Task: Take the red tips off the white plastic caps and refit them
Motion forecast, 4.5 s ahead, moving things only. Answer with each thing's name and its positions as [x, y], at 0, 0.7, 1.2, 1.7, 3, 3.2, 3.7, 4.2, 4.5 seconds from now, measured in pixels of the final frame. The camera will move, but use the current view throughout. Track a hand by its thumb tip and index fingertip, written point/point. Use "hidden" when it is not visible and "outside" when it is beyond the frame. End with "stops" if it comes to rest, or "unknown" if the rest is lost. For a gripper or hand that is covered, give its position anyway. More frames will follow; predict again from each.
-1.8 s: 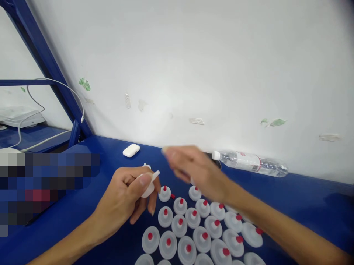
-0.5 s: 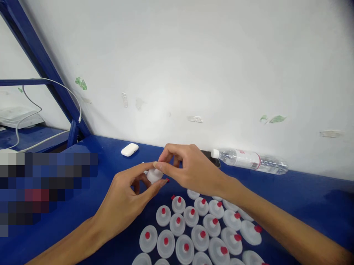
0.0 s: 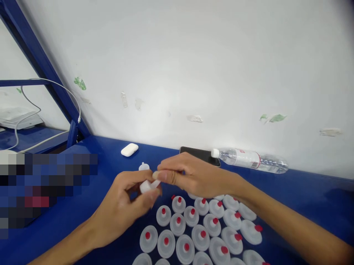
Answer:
white plastic cap: [148, 187] [155, 190] [153, 193] [150, 196] stops
white plastic cap: [194, 167] [194, 167] [194, 168] [155, 177] [138, 165] [135, 174] [137, 188] stops
white plastic cap: [194, 177] [194, 177] [194, 177] [194, 177] [194, 177] [194, 178] [168, 172] [152, 178] [147, 189]
left hand: [159, 185]/[154, 202] [166, 187]/[167, 193] [161, 181]/[165, 182] [165, 187]/[159, 160] [146, 163]/[144, 164] [143, 168]/[139, 174] [153, 175]/[154, 160] [163, 180]/[160, 171] [160, 188]/[151, 191]
right hand: [160, 170]/[179, 183] [183, 150]/[201, 160] [185, 160]/[202, 163] [159, 165]/[181, 180] [189, 165]/[198, 166] [190, 172]/[208, 172] [169, 163]/[190, 173] [154, 171]/[175, 188] [148, 176]/[156, 208]

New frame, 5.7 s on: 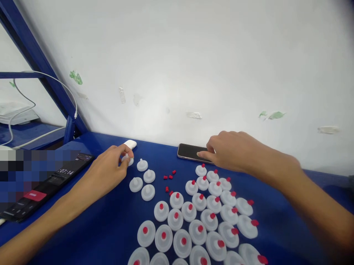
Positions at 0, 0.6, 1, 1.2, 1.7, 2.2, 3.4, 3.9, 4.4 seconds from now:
white plastic cap: [128, 159] [132, 173] stops
white plastic cap: [201, 171] [159, 173] [151, 179] [143, 180] [127, 156] [112, 192] [120, 223] stops
white plastic cap: [212, 176] [212, 176] [212, 176] [212, 176] [212, 176] [212, 176] [168, 155] [106, 165] [111, 196]
left hand: [133, 157]/[132, 159] [161, 177]/[158, 159] [159, 182]/[157, 182] [155, 182]/[149, 196] [133, 149]/[140, 156] [123, 189]/[117, 178] [181, 165]/[177, 164] [117, 156]/[120, 174] [119, 191]/[119, 188]
right hand: [201, 153]/[217, 158] [169, 165]/[190, 178] [157, 170]/[178, 187] [151, 172]/[168, 188] [166, 163]/[174, 164] [214, 166]/[232, 176] [174, 147]/[191, 167] [188, 136]/[205, 154] [166, 164]/[170, 162]

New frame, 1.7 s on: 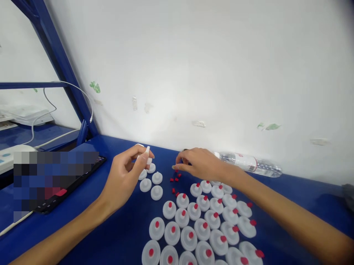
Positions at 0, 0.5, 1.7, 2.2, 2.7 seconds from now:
white plastic cap: [147, 158] [130, 189] [141, 214] stops
white plastic cap: [215, 180] [215, 180] [177, 159] [130, 165] [127, 194]
left hand: [150, 153]/[153, 159] [139, 187]/[131, 178] [191, 168]/[187, 167] [142, 158]/[139, 174] [134, 189]/[132, 187]
right hand: [174, 166]/[180, 167] [217, 170]/[233, 180] [186, 153]/[199, 170] [198, 143]/[210, 159] [174, 167]/[177, 166]

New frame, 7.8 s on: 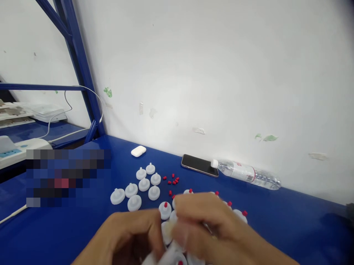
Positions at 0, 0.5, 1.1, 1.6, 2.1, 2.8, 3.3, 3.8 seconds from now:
white plastic cap: [166, 247] [141, 230] [127, 220] stops
white plastic cap: [188, 192] [186, 187] [184, 183] [159, 223] [137, 201] [142, 211] [147, 211] [147, 211]
white plastic cap: [214, 198] [214, 198] [214, 198] [214, 198] [214, 198] [214, 198] [212, 196] [163, 212]
right hand: [183, 203]/[209, 233] [167, 184]/[172, 182] [183, 175]/[201, 188] [155, 212]/[180, 233] [182, 175]/[192, 182] [202, 167]/[208, 178] [216, 189]/[215, 193] [172, 202]/[171, 209]

